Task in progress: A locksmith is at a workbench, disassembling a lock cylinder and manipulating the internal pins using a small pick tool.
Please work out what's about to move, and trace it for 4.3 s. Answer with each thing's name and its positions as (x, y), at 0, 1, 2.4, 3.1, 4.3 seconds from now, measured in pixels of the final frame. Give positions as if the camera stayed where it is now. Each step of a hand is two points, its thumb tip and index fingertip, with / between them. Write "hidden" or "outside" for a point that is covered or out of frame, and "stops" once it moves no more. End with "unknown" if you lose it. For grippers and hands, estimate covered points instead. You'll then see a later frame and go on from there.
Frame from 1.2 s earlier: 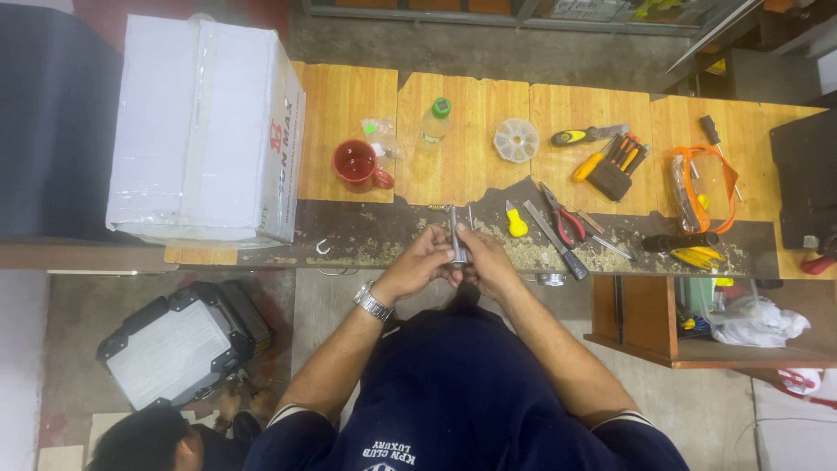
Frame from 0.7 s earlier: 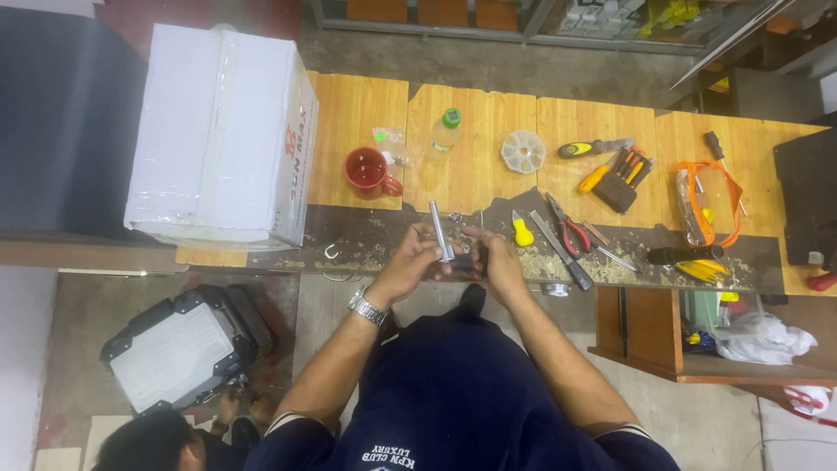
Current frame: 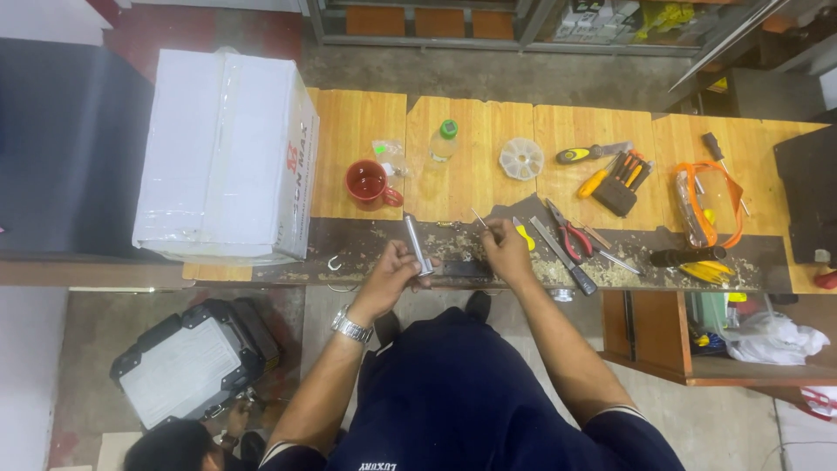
silver lock cylinder with metal tube: (418, 249) (398, 255) (408, 259) (466, 249) (390, 275)
thin flat metal tweezers: (596, 237) (596, 237) (596, 237) (592, 234) (491, 278)
left hand: (421, 264)/(411, 251) (399, 271)/(388, 260) (408, 276)/(392, 264) (468, 264)/(461, 230) (397, 290)/(384, 256)
right hand: (483, 235)/(486, 225) (478, 234)/(480, 225) (548, 276)/(549, 272) (591, 238)/(599, 236) (507, 275)/(495, 265)

